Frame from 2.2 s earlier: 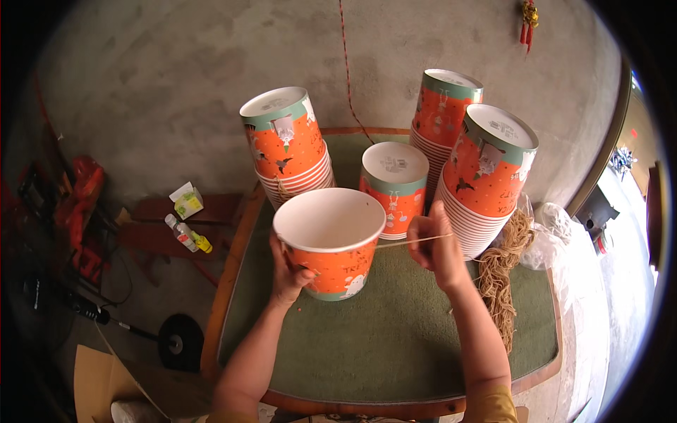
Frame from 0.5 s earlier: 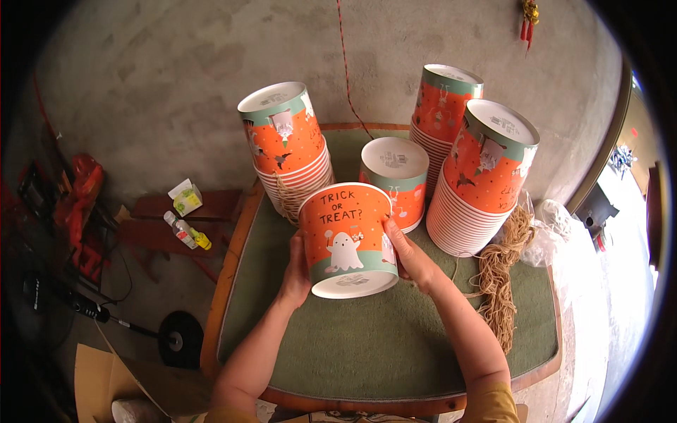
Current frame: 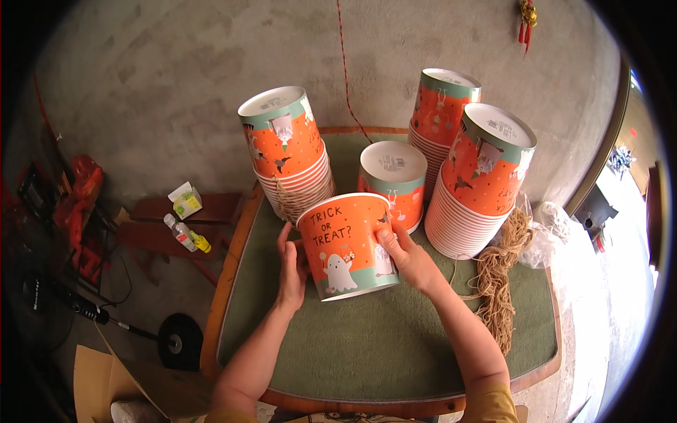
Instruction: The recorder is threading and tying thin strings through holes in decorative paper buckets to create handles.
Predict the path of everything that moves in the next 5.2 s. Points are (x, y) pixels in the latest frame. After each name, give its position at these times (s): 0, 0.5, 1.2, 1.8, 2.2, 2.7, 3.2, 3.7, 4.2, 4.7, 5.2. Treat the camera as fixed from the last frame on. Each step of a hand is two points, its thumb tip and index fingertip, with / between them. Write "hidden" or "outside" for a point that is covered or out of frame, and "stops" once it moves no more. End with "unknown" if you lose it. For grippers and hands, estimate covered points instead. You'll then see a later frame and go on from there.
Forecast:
orange Halloween paper bucket: (348, 246) (331, 246) (337, 253) (330, 247) (324, 243) (322, 244) (313, 234) (327, 229) (338, 224) (341, 241) (342, 244)
left hand: (285, 241)/(289, 224) (279, 255)/(310, 237) (282, 255)/(310, 234) (274, 248)/(311, 233) (270, 247)/(305, 230) (269, 247)/(300, 230) (278, 242)/(310, 229) (298, 244)/(336, 243) (292, 243)/(345, 241) (293, 267)/(286, 234) (305, 279)/(286, 232)
right hand: (378, 234)/(399, 224) (365, 247)/(391, 214) (375, 236)/(382, 224) (365, 252)/(378, 219) (356, 277)/(372, 217) (356, 279)/(372, 217) (359, 266)/(365, 214) (371, 247)/(381, 215) (373, 242)/(389, 205) (375, 238)/(393, 218) (375, 241)/(393, 222)

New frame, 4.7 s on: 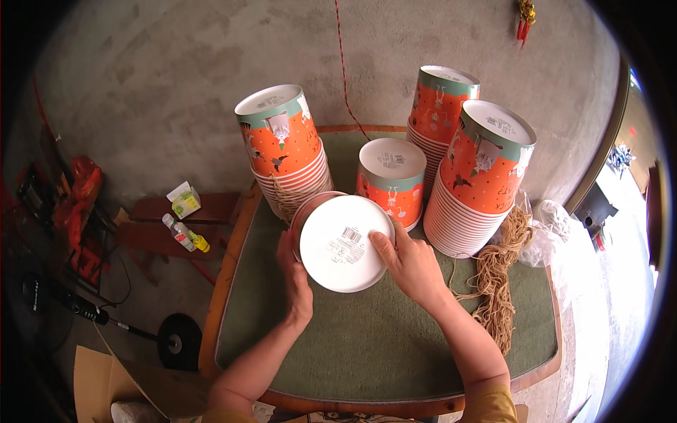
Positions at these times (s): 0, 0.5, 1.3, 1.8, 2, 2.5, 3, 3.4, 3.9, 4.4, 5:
thin twine string: hidden hidden hidden hidden hidden hidden hidden hidden hidden (384, 227) (403, 217)
left hand: (292, 266)/(286, 233) (304, 278)/(285, 231) (307, 283)/(283, 228) (318, 276)/(283, 230) unknown
right hand: (374, 237)/(393, 217) (374, 240)/(393, 221) (357, 278)/(386, 216) (357, 272)/(385, 217) (364, 251)/(384, 221) (374, 239)/(389, 222) (366, 246)/(387, 230) (382, 234)/(386, 232) (385, 227)/(389, 234) (396, 217)/(393, 223) (411, 206)/(403, 214)

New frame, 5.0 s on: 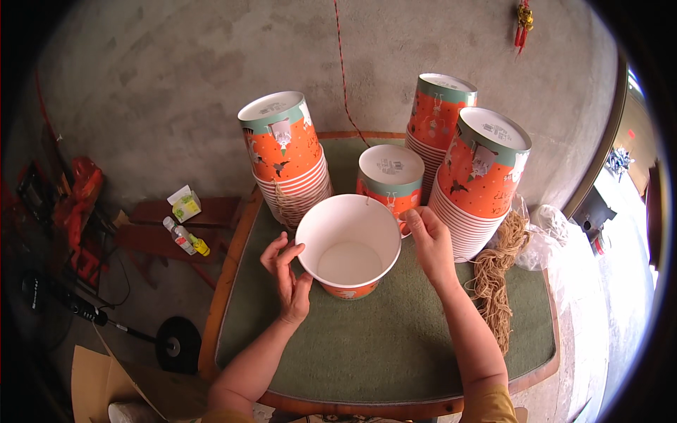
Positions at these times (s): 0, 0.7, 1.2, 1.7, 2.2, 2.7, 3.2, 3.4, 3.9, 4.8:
orange Halloween paper bucket: (348, 245) (347, 246) (333, 237) (326, 231) (327, 225) stops
thin twine string: (401, 222) (403, 230) (404, 236) (391, 222) (402, 267) (388, 274) (374, 269) (365, 262) (363, 265) (357, 263)
left hand: (308, 271)/(297, 244) (315, 274)/(307, 253) (312, 274)/(303, 263) (305, 265)/(304, 255) (404, 292)/(393, 253) (379, 289)/(374, 285) (371, 278)/(358, 276) (366, 276)/(354, 271) (359, 266)/(352, 268) (352, 266)/(350, 267)
right hand: (409, 211)/(401, 219) (514, 198)/(493, 202) (426, 224)/(428, 225) (401, 220)/(393, 221) (412, 221)/(404, 220) (400, 224)/(393, 228) (379, 241)/(372, 235) (371, 249)/(361, 252) (374, 262)/(367, 259) (363, 266)/(363, 264)

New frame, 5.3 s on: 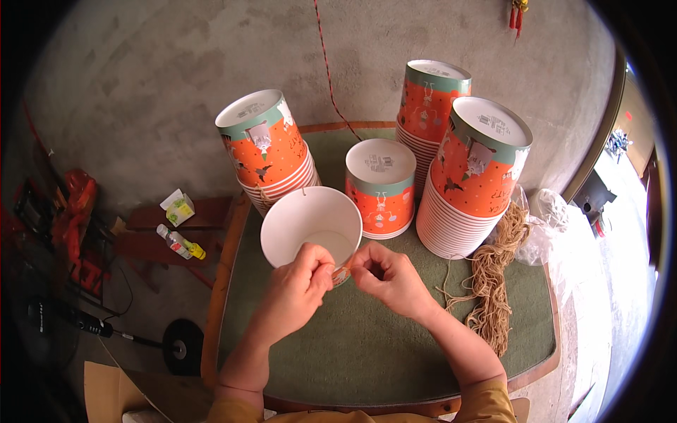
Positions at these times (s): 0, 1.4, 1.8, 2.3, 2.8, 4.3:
orange Halloween paper bucket: (311, 233) (300, 242) (302, 243) (301, 242) (300, 242) (311, 256)
thin twine string: (340, 270) (340, 270) (341, 270) (341, 270) (340, 268) (315, 243)
left hand: (330, 268)/(327, 265) (330, 275)/(336, 246) (335, 281)/(337, 248) (338, 282)/(337, 249) (330, 265)/(330, 266) (345, 272)/(343, 274)
right hand: (355, 271)/(356, 271) (348, 273)/(352, 270) (348, 271)/(353, 269) (344, 272)/(348, 268) (343, 272)/(348, 266) (353, 279)/(358, 287)

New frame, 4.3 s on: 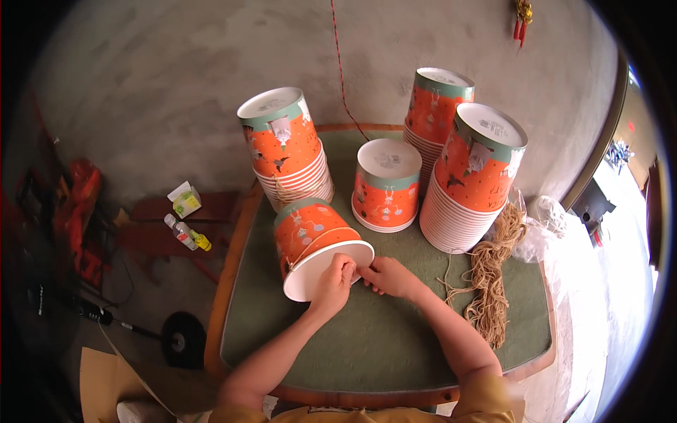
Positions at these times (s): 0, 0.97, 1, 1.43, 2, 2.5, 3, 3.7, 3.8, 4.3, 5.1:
orange Halloween paper bucket: (319, 247) (332, 239) (333, 240) (330, 241) (331, 240) (331, 240) (332, 238) (343, 235) stops
thin twine string: (324, 235) (340, 251) (340, 251) (338, 254) (338, 255) (329, 267) (326, 265) (331, 245) (327, 245) (324, 246) (323, 263)
left hand: (351, 264)/(349, 266) (360, 268)/(360, 261) (360, 269)/(361, 261) (356, 273)/(359, 266) (354, 270)/(358, 262) (361, 271)/(360, 267) (362, 278)/(364, 268) (370, 280)/(371, 272) (368, 279)/(367, 272) (366, 277)/(364, 271) (363, 276)/(362, 274)
right hand: (358, 270)/(362, 279) (377, 279)/(378, 264) (378, 279)/(378, 264) (381, 280)/(378, 265) (373, 286)/(377, 269) (366, 284)/(369, 280) (362, 281)/(364, 276) (343, 245)/(334, 232) (329, 240)/(320, 224) (354, 271)/(345, 254) (370, 286)/(375, 281)

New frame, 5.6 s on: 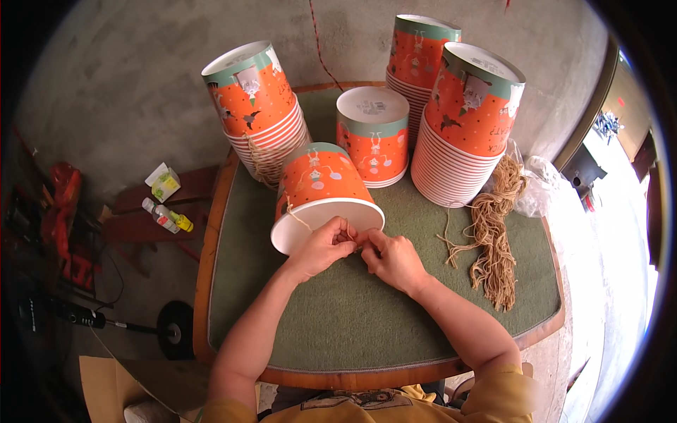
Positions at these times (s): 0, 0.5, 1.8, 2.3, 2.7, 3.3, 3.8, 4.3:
left hand: (353, 243)/(354, 238) (351, 242)/(352, 233) (354, 242)/(348, 238) (346, 234)/(343, 233) (344, 231)/(340, 231) (343, 230)/(339, 228) (345, 227)/(342, 229) (353, 238)/(349, 238)

